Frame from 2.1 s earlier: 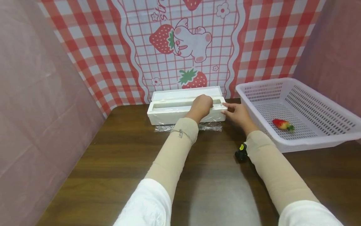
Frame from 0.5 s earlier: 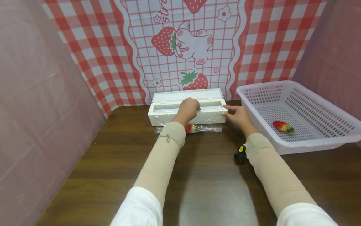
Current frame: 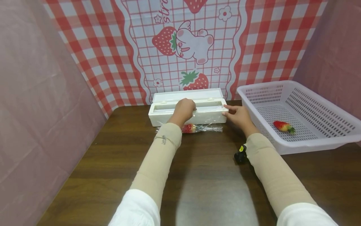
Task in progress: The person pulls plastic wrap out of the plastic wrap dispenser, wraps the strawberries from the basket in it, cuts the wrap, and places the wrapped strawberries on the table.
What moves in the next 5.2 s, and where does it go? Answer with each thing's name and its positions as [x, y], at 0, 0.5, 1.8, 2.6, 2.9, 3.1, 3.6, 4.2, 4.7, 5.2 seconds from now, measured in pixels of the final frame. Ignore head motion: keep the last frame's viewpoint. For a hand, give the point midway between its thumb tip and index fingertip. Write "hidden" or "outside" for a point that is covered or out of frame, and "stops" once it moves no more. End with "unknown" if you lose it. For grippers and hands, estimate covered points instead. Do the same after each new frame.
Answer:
left hand: [197, 111] [194, 111] [182, 111] [176, 112] [175, 111] [174, 112] [172, 112] stops

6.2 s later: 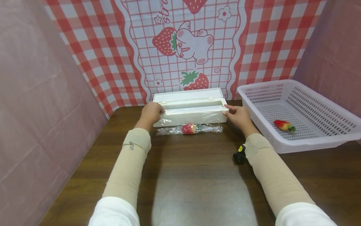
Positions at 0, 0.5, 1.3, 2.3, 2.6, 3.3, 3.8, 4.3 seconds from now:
strawberry in plastic wrap: [190, 129] [190, 129] [190, 129] [193, 128] [193, 130] [196, 138] stops
left hand: [165, 113] [160, 113] [157, 114] [192, 129] [191, 130] [195, 140] [201, 140] [198, 134]
right hand: [227, 109] [227, 109] [227, 109] [227, 109] [227, 109] [206, 135] [205, 139] [204, 134]

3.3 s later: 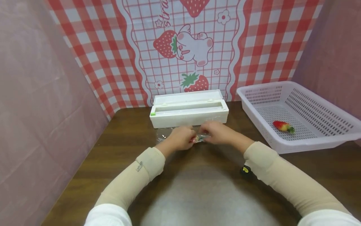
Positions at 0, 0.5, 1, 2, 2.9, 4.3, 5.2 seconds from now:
strawberry in plastic wrap: [196, 139] [197, 142] [196, 140] [195, 138] [197, 136] [206, 121] [208, 121]
left hand: [195, 141] [201, 141] [198, 135] [182, 140] [201, 137] [211, 123] [213, 122]
right hand: [206, 135] [205, 140] [204, 135] [212, 137] [223, 132] [219, 118] [214, 123]

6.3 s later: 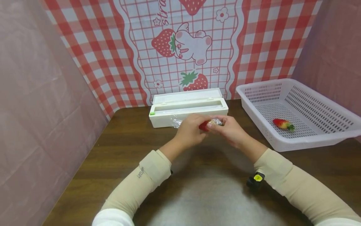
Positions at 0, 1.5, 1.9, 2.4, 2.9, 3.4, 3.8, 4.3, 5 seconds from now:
strawberry in plastic wrap: [208, 124] [205, 122] [206, 124] [203, 126] [206, 125] [203, 125] [198, 123] [180, 121] [156, 121]
left hand: [212, 124] [209, 121] [207, 121] [207, 123] [204, 121] [199, 124] [194, 123] [177, 122] [153, 123]
right hand: [210, 122] [212, 119] [218, 114] [215, 122] [216, 121] [217, 123] [218, 123] [220, 126] [220, 131]

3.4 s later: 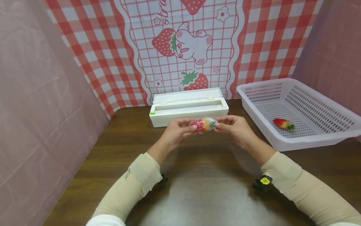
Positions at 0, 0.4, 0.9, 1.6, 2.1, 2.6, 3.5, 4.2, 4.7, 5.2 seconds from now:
strawberry in plastic wrap: [203, 125] [198, 123] [180, 121] [156, 120] [141, 122] [135, 129] [131, 132] [126, 134] stops
left hand: [199, 123] [194, 123] [178, 121] [153, 122] [141, 125] [134, 129] [131, 129] [170, 109] [172, 106] [173, 108]
right hand: [217, 122] [219, 122] [220, 125] [220, 131] [221, 134] [222, 135] [222, 129] [223, 104] [218, 104] [218, 101]

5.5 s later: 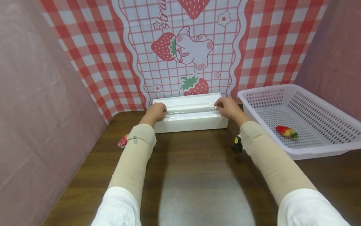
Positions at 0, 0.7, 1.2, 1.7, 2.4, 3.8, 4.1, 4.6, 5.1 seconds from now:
clear plastic wrap sheet: [191, 111] [188, 111] [189, 109] [189, 107] [189, 104] [190, 97] [190, 96] [189, 93] [189, 91]
left hand: [169, 114] [162, 115] [164, 108] [164, 104] [160, 100] [160, 85] [159, 82] [158, 77] [156, 71]
right hand: [219, 107] [218, 107] [219, 104] [220, 100] [223, 93] [226, 80] [226, 78] [227, 72] [228, 67]

